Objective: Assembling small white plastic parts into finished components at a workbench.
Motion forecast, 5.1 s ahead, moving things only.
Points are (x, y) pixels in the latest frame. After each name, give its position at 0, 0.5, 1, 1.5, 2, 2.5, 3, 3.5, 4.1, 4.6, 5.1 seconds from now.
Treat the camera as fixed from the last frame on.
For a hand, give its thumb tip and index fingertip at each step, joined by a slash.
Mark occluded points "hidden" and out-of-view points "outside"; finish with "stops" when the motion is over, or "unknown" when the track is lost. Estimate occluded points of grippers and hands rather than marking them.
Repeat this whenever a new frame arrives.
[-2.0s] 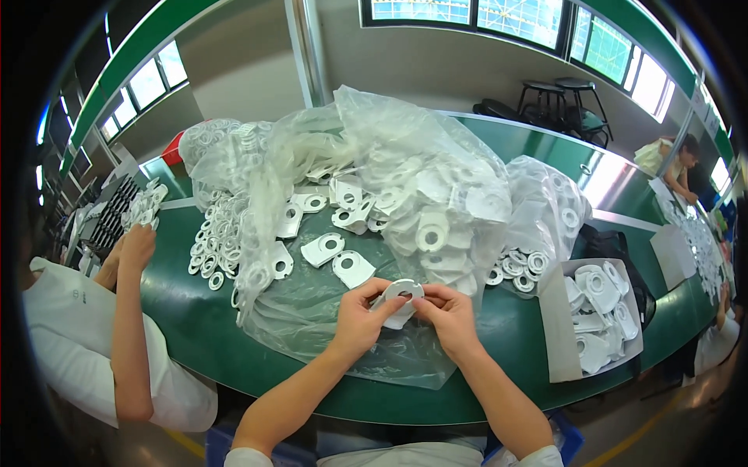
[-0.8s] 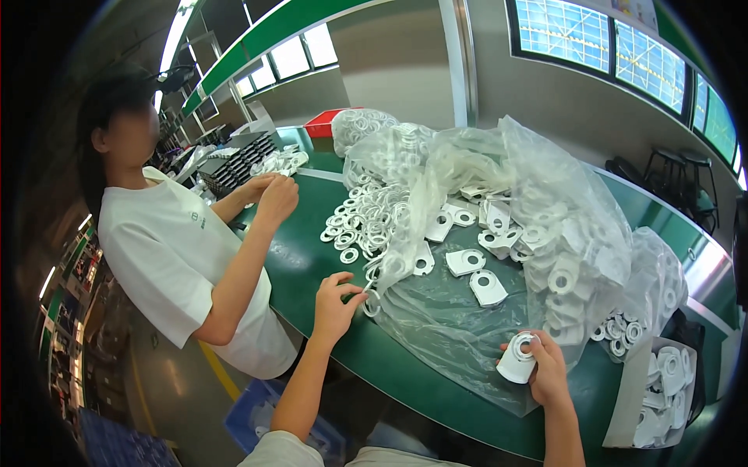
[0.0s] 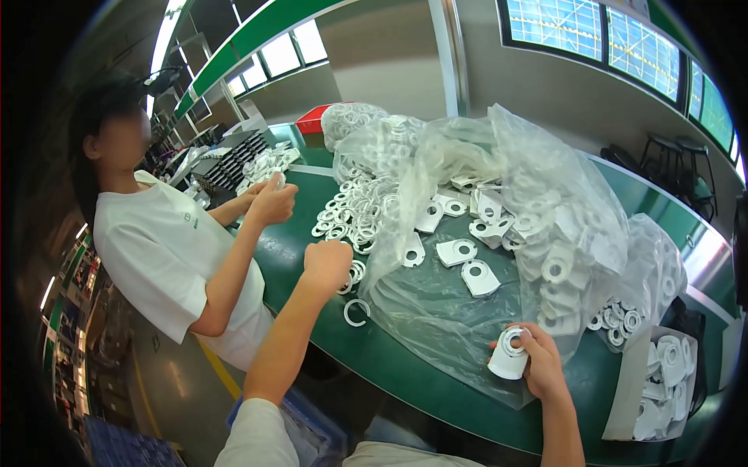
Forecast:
white plastic plate with round hole: (511, 353) (510, 354) (510, 345) (511, 343) (506, 343) (505, 344) (503, 348) (504, 348) (496, 343) (500, 334) (498, 323)
white plastic split ring: hidden hidden (502, 283) (496, 298) (507, 317) (512, 327) (513, 331) (515, 335) (507, 331) (507, 322) (503, 311)
left hand: (333, 271)/(337, 266) (337, 258)/(340, 237) (507, 298)/(507, 283) (492, 297)/(494, 293) (505, 304)/(513, 298) (511, 313)/(520, 305) (513, 317)/(523, 309) (514, 324)/(525, 316) (500, 318)/(515, 311) (495, 320)/(506, 303) (495, 307)/(503, 295)
right hand: (523, 330)/(508, 327) (521, 332)/(507, 327) (534, 321)/(512, 320) (527, 331)/(517, 315) (514, 358)/(518, 314) (513, 359)/(512, 313) (511, 362)/(506, 320) (513, 362)/(508, 318) (494, 342)/(498, 310) (501, 331)/(512, 294) (497, 325)/(508, 296)

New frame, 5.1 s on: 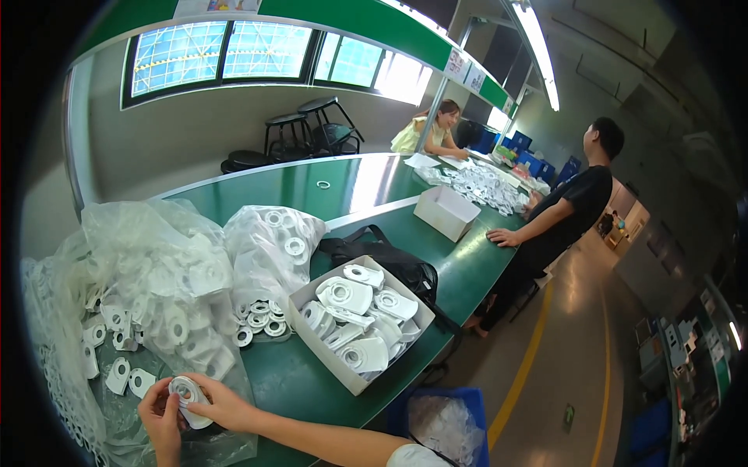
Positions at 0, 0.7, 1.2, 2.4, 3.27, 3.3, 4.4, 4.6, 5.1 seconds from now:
white plastic plate with round hole: (191, 403) (207, 399) (210, 399) (215, 396) stops
left hand: (175, 394)/(172, 380) (160, 382)/(162, 382) (170, 388)/(169, 383) (179, 393)/(174, 380) stops
right hand: (190, 406)/(178, 376) (209, 412)/(191, 370) (209, 412)/(185, 375) (203, 402)/(187, 376) (205, 397)/(186, 377) (206, 396)/(187, 377) (201, 406)/(187, 376) (203, 405)/(189, 376) (204, 404)/(192, 383)

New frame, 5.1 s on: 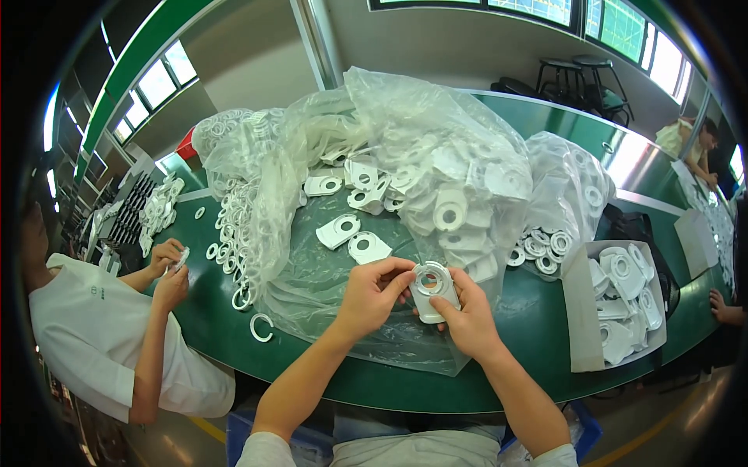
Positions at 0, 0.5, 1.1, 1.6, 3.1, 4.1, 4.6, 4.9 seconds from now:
white plastic plate with round hole: (435, 293) (437, 299) (433, 296) (436, 293) (649, 310) hidden hidden hidden
white plastic plate with round hole: (368, 248) (368, 248) (368, 248) (368, 248) (368, 248) (368, 248) (389, 267) (437, 317)
white round plastic insert: hidden hidden hidden hidden hidden hidden (558, 245) (445, 294)
left hand: (411, 276)/(416, 270) (422, 284)/(428, 275) (420, 285)/(426, 271) (431, 307)/(436, 274) (282, 334)/(279, 314) (330, 292)/(324, 277) (388, 284)/(384, 278) (434, 348)/(432, 340)
right hand: (431, 300)/(429, 274) (442, 281)/(428, 289) (438, 292)/(423, 283) (435, 301)/(429, 280) (653, 322)/(655, 307) (541, 262)/(543, 255) (543, 254)/(543, 249) (461, 303)/(459, 295)

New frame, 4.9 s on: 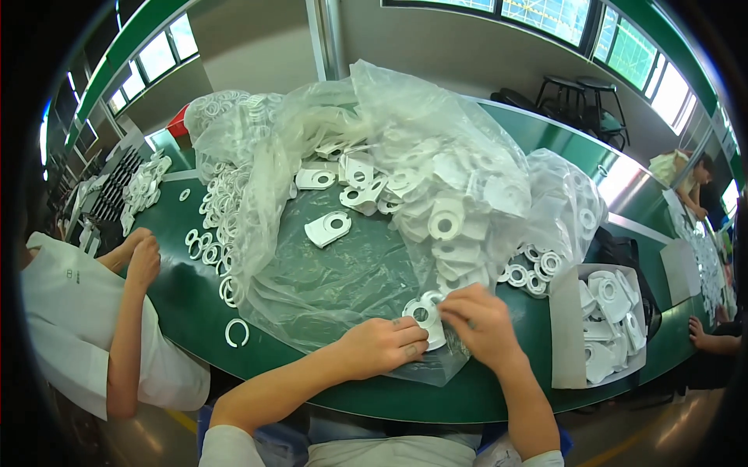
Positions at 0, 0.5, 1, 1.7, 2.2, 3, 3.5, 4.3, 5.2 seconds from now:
white plastic plate with round hole: (424, 325) (420, 326) (421, 327) (432, 327) (427, 327) (444, 321) (435, 322) (437, 314) (435, 321)
white round plastic insert: (434, 302) (421, 313) (419, 312) (430, 297) (423, 314) (442, 306) (428, 311) (430, 304) (425, 309)
white plastic split ring: (237, 333) (237, 333) (237, 333) (237, 333) (237, 333) (237, 333) (236, 333) (423, 294) (424, 307)
left hand: (418, 356)/(417, 347) (409, 334)/(410, 328) (422, 318)/(414, 309) (413, 297)/(408, 293) (403, 322)/(418, 312) (417, 336)/(425, 321) (244, 347)/(234, 330) (421, 276)/(425, 269) (425, 292)/(429, 283)
right hand: (449, 313)/(448, 304) (430, 329)/(425, 321) (429, 333)/(426, 323) (444, 307)/(445, 288) (440, 313)/(439, 311) (434, 314)/(430, 301) (434, 308)/(426, 302) (455, 289)/(427, 294) (433, 321)/(418, 296)

